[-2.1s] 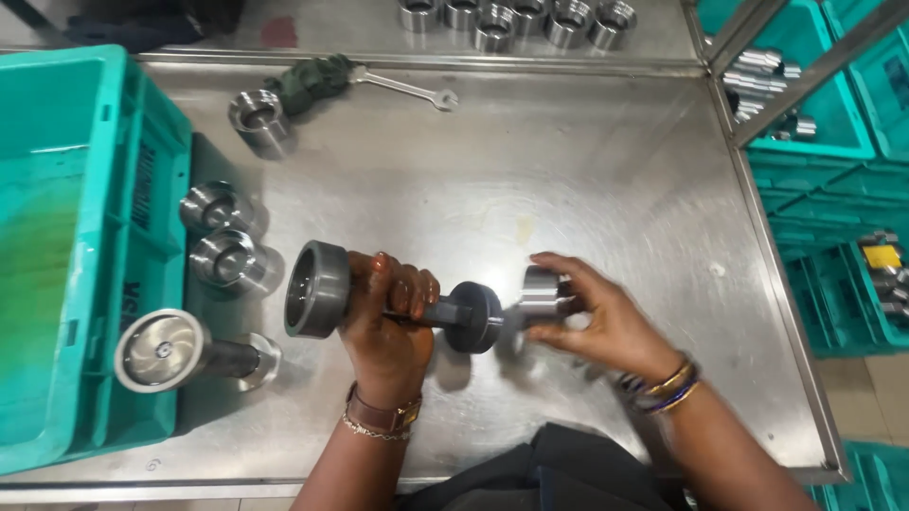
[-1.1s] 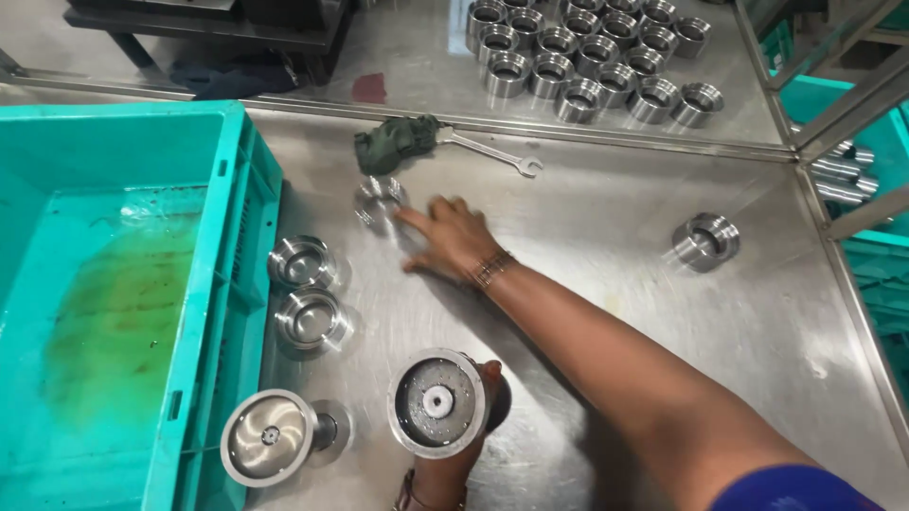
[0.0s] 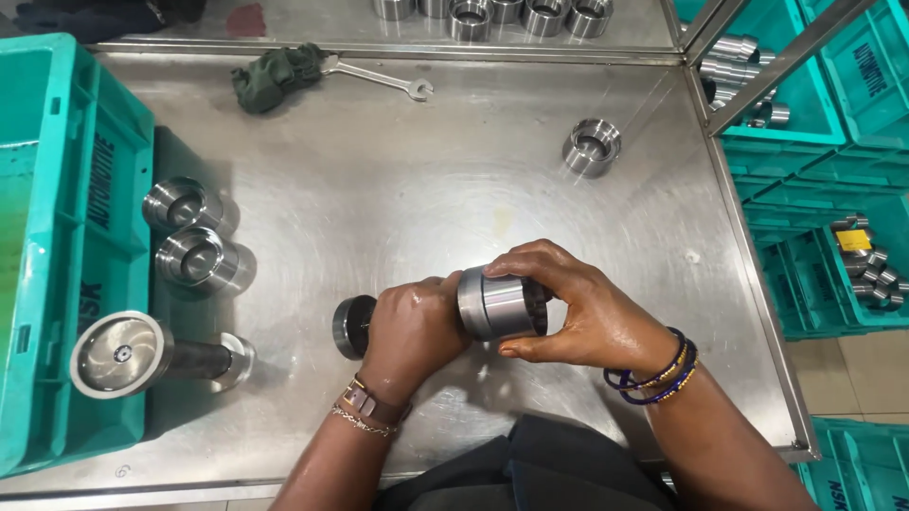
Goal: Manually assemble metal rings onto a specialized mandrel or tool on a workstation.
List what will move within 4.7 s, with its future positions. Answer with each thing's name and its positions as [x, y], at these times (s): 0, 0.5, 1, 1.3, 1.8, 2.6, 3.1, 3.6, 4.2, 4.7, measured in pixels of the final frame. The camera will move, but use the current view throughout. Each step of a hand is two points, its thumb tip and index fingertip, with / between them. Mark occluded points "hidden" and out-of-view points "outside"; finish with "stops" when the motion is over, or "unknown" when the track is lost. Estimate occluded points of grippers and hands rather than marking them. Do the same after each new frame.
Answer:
double-ended steel plug gauge with black end: [415, 315] [415, 320] [388, 290] [389, 290] [317, 292] [352, 319] [370, 329] [385, 322] [393, 326] [368, 300]
shiny steel ring: [507, 307] [492, 312] [515, 305] [513, 307] [584, 210] [574, 198] stops
shiny steel ring: [195, 260] [195, 260] [195, 260] [195, 260] [195, 260] [320, 252] [525, 273] [510, 306] [474, 318] [501, 314]
left hand: [472, 313]/[462, 290] [480, 322]/[467, 299] [360, 243]/[364, 269] [345, 245]/[353, 266] [304, 281]/[308, 291] [398, 325]/[377, 289] [410, 327]/[394, 297] [433, 319]/[429, 296] [447, 321]/[446, 304] [332, 250]/[337, 274]
right hand: [503, 357]/[488, 274] [492, 367]/[482, 280] [503, 354]/[499, 267] [488, 359]/[492, 272] [560, 241]/[588, 178] [362, 279]/[334, 247] [521, 297]/[518, 245] [499, 357]/[490, 273] [473, 369]/[464, 285] [485, 362]/[487, 275]

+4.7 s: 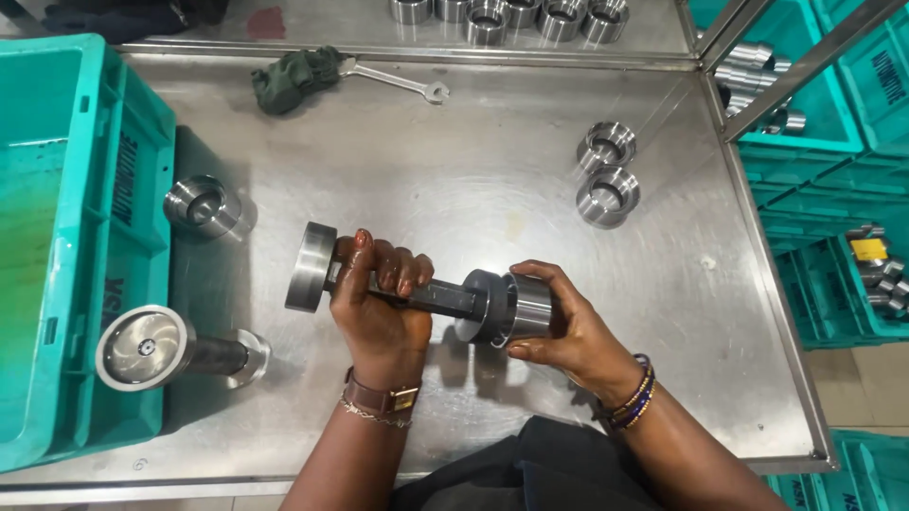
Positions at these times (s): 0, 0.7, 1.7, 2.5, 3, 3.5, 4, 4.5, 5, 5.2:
double-ended steel plug gauge with black end: [402, 288] [350, 292] [371, 300] [419, 327] [423, 330] [421, 332] [422, 335] [425, 340] [414, 329] [413, 330]
shiny steel ring: [527, 308] [535, 243] [545, 182] stops
shiny steel ring: [199, 204] [199, 204] [475, 257] [515, 317] [531, 326] [517, 328] [507, 332] [519, 330] [594, 328] [592, 317]
left hand: [370, 238]/[373, 262] [380, 270]/[379, 269] [422, 292]/[412, 271] [467, 325]/[462, 311] [470, 335]/[467, 313] [467, 334]/[469, 314] [469, 337]/[473, 319] [468, 337]/[472, 318] [459, 329]/[457, 311] [460, 329]/[456, 312]
right hand: [512, 353]/[514, 270] [519, 273]/[539, 207] [457, 294]/[464, 242] [509, 369]/[500, 289] [519, 375]/[507, 295] [510, 381]/[498, 306] [498, 384]/[488, 308] [509, 381]/[510, 301] [617, 373]/[613, 259] [623, 367]/[607, 258]

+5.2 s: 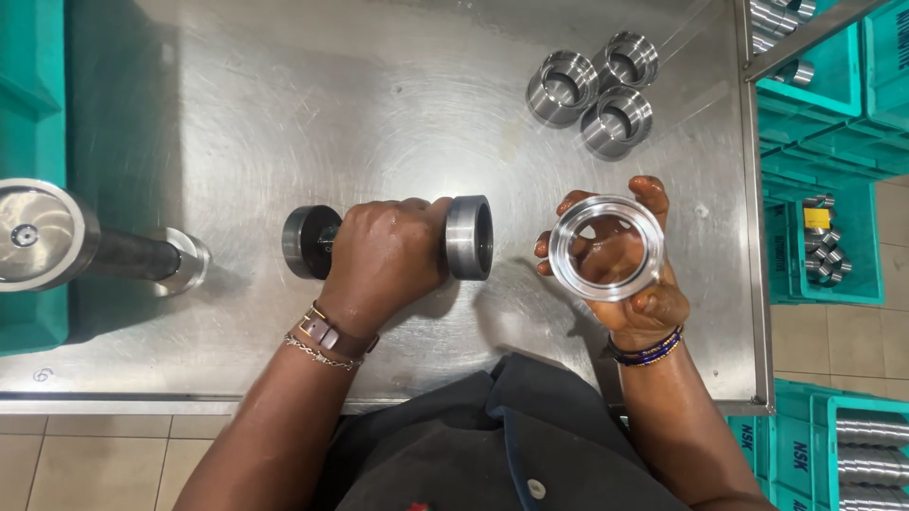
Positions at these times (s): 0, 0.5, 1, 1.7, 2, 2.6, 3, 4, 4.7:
double-ended steel plug gauge with black end: [389, 240] [392, 240] [396, 241] [397, 232] [358, 203] [371, 209] [370, 213] [372, 224] [364, 223]
shiny steel ring: [606, 247] [523, 246] [501, 245] [602, 244] [520, 256] [524, 252] [524, 261] [529, 267] [513, 260]
left hand: [445, 245]/[442, 224] [448, 246]/[444, 226] [446, 245]/[451, 228] [461, 241]/[452, 211] [324, 126]/[330, 167] [314, 128]/[322, 169] [319, 144]/[326, 171] [332, 163]/[335, 188] [333, 170]/[331, 203]
right hand: [636, 307]/[640, 179] [510, 298]/[517, 202] [488, 299]/[489, 204] [548, 294]/[591, 186] [509, 303]/[520, 206] [496, 307]/[511, 205] [488, 320]/[512, 213] [523, 285]/[498, 217] [484, 301]/[498, 213]

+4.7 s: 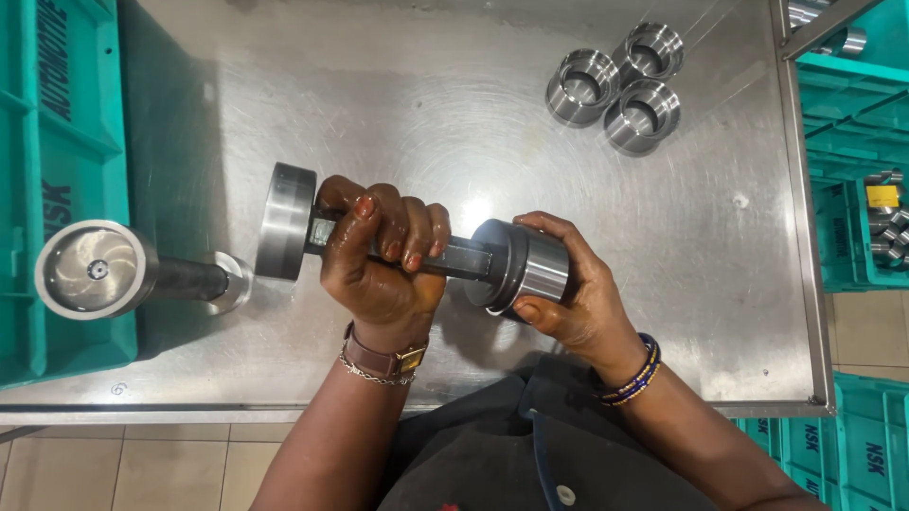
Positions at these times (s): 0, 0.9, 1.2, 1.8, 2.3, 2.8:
double-ended steel plug gauge with black end: [393, 246] [350, 204] [334, 216] [348, 218] stops
shiny steel ring: [540, 271] [578, 203] [587, 172] [595, 158] [596, 168] [566, 186]
left hand: [363, 199]/[362, 229] [367, 177]/[362, 184] [381, 191]/[369, 193] [397, 206]/[387, 206] [398, 205]/[386, 197] [394, 203]/[381, 189]
right hand: [512, 314]/[522, 224] [542, 239]/[569, 167] [556, 194]/[610, 143] [575, 191]/[623, 157] [565, 199]/[576, 162] [567, 175]/[572, 145]

